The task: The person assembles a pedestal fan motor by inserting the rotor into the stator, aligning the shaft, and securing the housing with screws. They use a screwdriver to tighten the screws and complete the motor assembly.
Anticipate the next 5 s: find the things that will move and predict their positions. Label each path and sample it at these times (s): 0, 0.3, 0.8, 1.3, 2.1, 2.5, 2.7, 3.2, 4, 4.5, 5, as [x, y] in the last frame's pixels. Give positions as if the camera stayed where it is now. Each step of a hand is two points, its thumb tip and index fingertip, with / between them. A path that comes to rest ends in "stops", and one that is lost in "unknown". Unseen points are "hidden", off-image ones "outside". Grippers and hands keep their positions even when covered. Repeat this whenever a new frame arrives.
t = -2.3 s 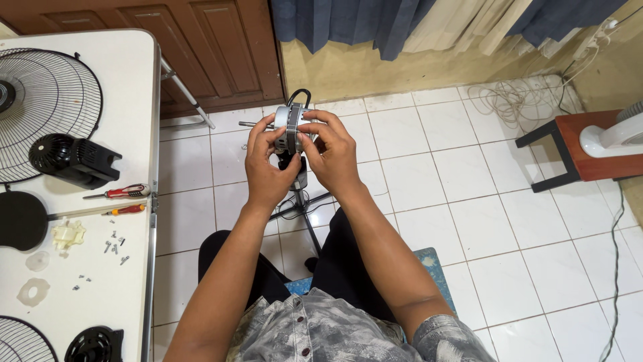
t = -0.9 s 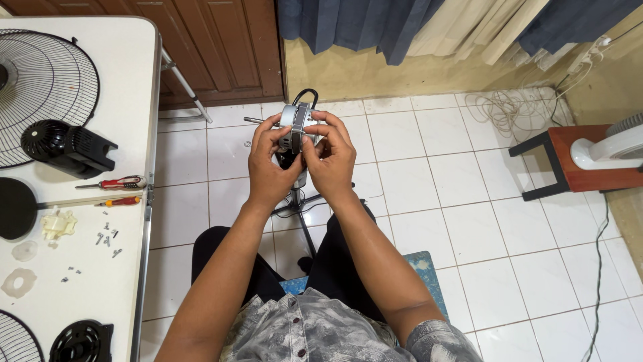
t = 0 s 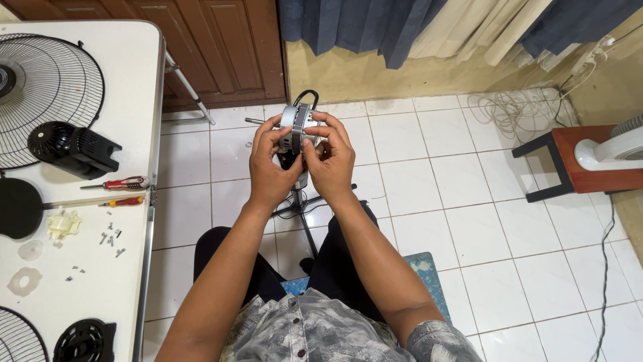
left hand: [304, 154]/[289, 129] [304, 153]/[290, 129] [304, 154]/[291, 129] [304, 154]/[291, 129] [305, 150]/[291, 127] [297, 149]/[293, 127] [292, 141]/[292, 127] [291, 129]/[293, 128] stops

